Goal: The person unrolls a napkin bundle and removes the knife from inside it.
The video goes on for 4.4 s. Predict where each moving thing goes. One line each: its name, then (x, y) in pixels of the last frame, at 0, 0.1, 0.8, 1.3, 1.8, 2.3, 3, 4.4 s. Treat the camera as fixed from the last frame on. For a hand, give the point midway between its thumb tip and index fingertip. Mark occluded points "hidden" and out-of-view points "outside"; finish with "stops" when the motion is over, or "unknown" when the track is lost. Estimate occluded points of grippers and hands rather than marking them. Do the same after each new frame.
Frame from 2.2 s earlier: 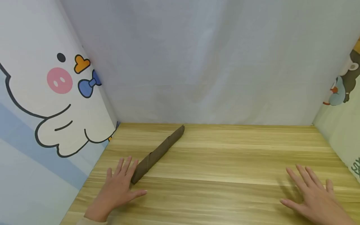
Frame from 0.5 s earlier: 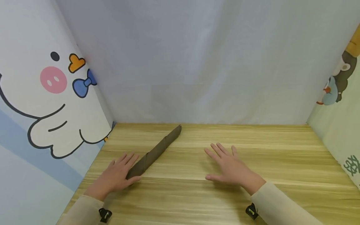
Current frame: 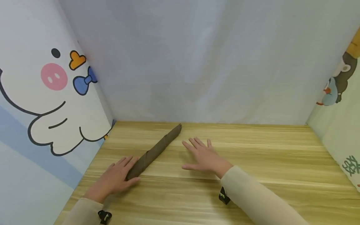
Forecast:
brown rolled cloth napkin: (156, 150) (156, 150) (156, 150) (156, 150) (157, 150) (157, 152) (160, 155) (166, 161)
left hand: (140, 164) (139, 164) (141, 165) (142, 164) (142, 165) (143, 167) (149, 172) (155, 182)
right hand: (180, 151) (177, 150) (162, 147) (159, 145) unknown

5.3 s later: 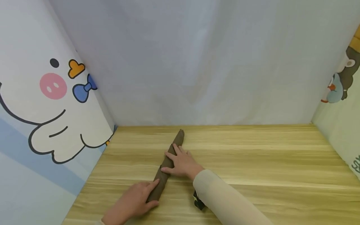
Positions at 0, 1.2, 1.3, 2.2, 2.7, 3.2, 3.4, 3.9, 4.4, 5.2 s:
brown rolled cloth napkin: (167, 164) (182, 167) (184, 167) (196, 170) (199, 169) stops
left hand: (159, 186) (178, 192) (179, 193) (194, 197) (197, 197) (196, 196) (191, 190) (186, 159) (200, 153) unknown

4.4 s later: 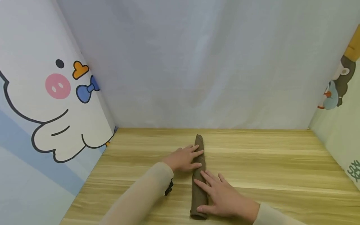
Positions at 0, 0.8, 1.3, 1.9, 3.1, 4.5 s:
brown rolled cloth napkin: (199, 172) (199, 173) (205, 175) (210, 176) (216, 175) (217, 174)

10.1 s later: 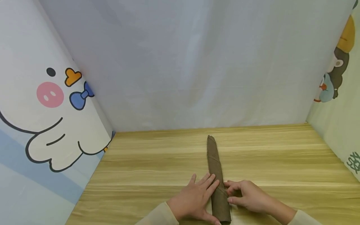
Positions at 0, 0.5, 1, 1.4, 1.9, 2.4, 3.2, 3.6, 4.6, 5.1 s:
right hand: (221, 194) (223, 193) (222, 190) (221, 193) (224, 200) (222, 196) (227, 198) (222, 195) (215, 182) (213, 181)

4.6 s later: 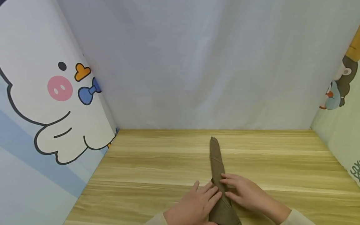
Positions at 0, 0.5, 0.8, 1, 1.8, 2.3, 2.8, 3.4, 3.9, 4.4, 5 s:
brown rolled cloth napkin: (217, 175) (218, 175) (218, 176) (218, 176) (217, 178) (217, 175) (214, 173) (204, 167) stops
left hand: (216, 202) (211, 204) (209, 203) (203, 204) (187, 205) (202, 199) (198, 198) (188, 189) stops

